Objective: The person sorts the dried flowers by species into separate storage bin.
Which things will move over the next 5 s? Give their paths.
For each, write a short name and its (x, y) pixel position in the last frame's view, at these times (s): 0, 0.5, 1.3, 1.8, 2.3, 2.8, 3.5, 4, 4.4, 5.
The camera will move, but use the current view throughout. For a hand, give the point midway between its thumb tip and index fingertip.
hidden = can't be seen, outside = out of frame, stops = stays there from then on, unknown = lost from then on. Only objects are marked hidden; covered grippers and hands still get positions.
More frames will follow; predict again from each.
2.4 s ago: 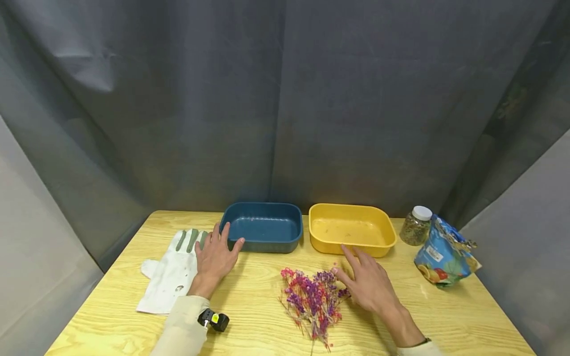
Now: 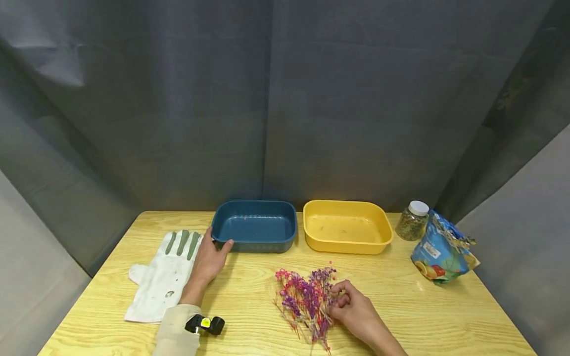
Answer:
purple dried flower sprig: (326, 286) (327, 279) (328, 271) (335, 259) (339, 256) (321, 283) (319, 285) (331, 262) (334, 250) (316, 217)
right hand: (334, 297) (336, 291) (341, 285) (348, 274) (353, 271) (337, 292) (339, 294) (349, 278) (349, 267) (332, 236)

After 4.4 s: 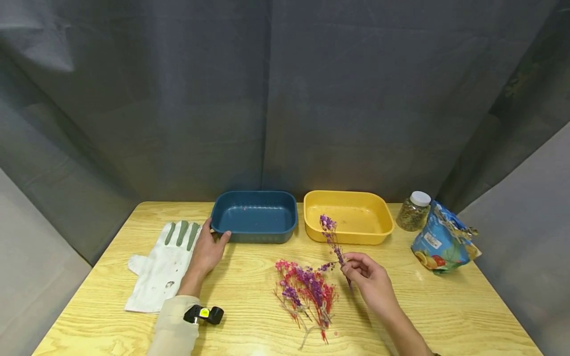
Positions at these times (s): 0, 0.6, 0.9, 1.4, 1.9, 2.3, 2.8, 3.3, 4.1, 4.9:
purple dried flower sprig: (333, 242) (316, 209) (306, 200) (291, 183) (277, 188) (260, 216) stops
right hand: (349, 259) (332, 227) (321, 217) (306, 201) (295, 204) (292, 209) (298, 213) (307, 224) (319, 254) (324, 282)

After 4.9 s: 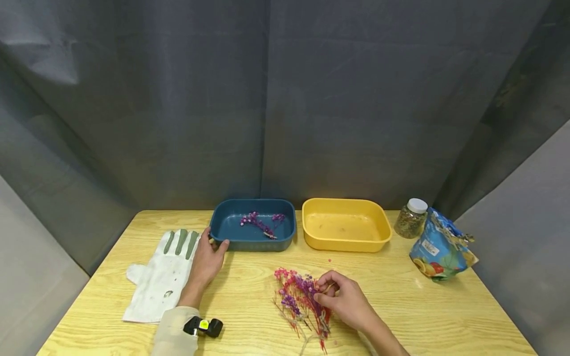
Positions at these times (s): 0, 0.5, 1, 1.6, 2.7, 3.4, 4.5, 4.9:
purple dried flower sprig: (310, 293) (310, 293) (310, 290) (316, 282) (312, 253) (295, 234) (279, 212) (273, 216)
right hand: (323, 289) (321, 299) (321, 300) (328, 288) (324, 257) (309, 239) (291, 216) (289, 213)

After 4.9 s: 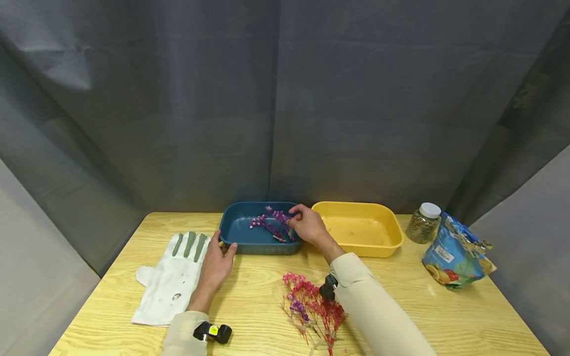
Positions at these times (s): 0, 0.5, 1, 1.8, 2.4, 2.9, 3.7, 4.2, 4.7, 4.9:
right hand: (298, 216) (305, 221) (310, 235) (316, 266) (316, 291) (313, 307) (314, 316) (316, 313) (316, 308) (316, 308)

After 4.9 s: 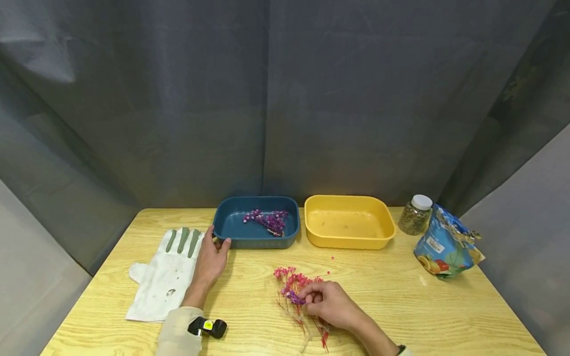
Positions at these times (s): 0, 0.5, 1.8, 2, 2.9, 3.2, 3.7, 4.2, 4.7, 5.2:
small purple dried flower sprig: (295, 298) (297, 290) (304, 266) (303, 259) (293, 225) (285, 216) (281, 211) (281, 218) stops
right hand: (310, 301) (310, 296) (314, 271) (313, 263) (303, 228) (297, 220) (295, 213) (302, 215) (308, 229) (317, 237)

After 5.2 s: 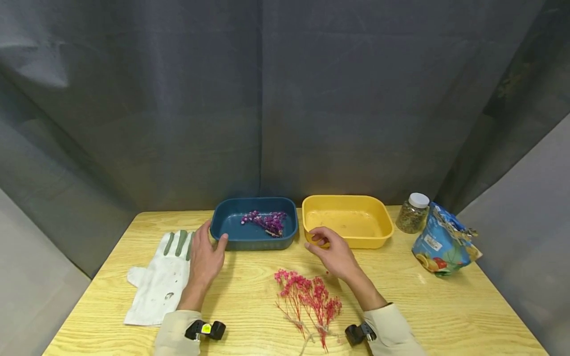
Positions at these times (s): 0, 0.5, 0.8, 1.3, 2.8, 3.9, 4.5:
left hand: (229, 225) (247, 227) (255, 231) (266, 237) (294, 291) (304, 307) (302, 300)
right hand: (315, 237) (333, 238) (343, 234) (370, 228) (392, 232) stops

